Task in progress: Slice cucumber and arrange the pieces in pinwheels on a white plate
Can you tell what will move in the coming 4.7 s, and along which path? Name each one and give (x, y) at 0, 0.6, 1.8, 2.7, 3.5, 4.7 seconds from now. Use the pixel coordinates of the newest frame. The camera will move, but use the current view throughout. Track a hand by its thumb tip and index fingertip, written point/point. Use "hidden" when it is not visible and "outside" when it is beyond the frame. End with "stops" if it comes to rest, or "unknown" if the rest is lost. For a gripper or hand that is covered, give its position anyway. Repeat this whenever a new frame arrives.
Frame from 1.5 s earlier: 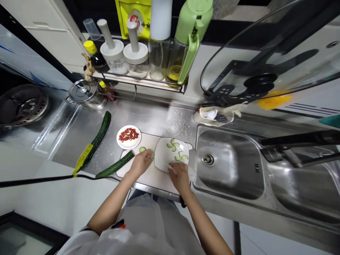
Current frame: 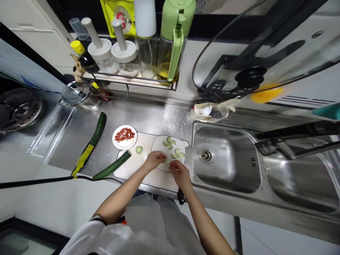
thin cucumber half-slice: hidden hidden hidden hidden (140, 151) (164, 168)
left hand: (166, 160)/(166, 158) (165, 158)/(165, 159) (165, 158)/(165, 158) (137, 152)/(137, 148) (137, 151)/(138, 152) (163, 160)/(165, 167)
right hand: (172, 166)/(170, 165) (170, 165)/(167, 166) (168, 174)/(165, 168) (168, 173)/(165, 169) (167, 171)/(164, 168) (167, 167)/(165, 167)

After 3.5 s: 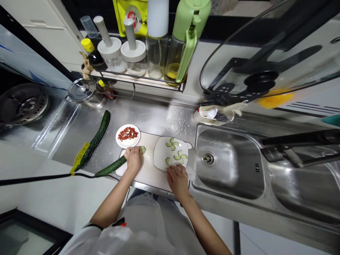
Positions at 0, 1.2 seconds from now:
thin cucumber half-slice: (142, 150) (167, 169)
left hand: (140, 151)/(141, 152) (166, 161)/(168, 168)

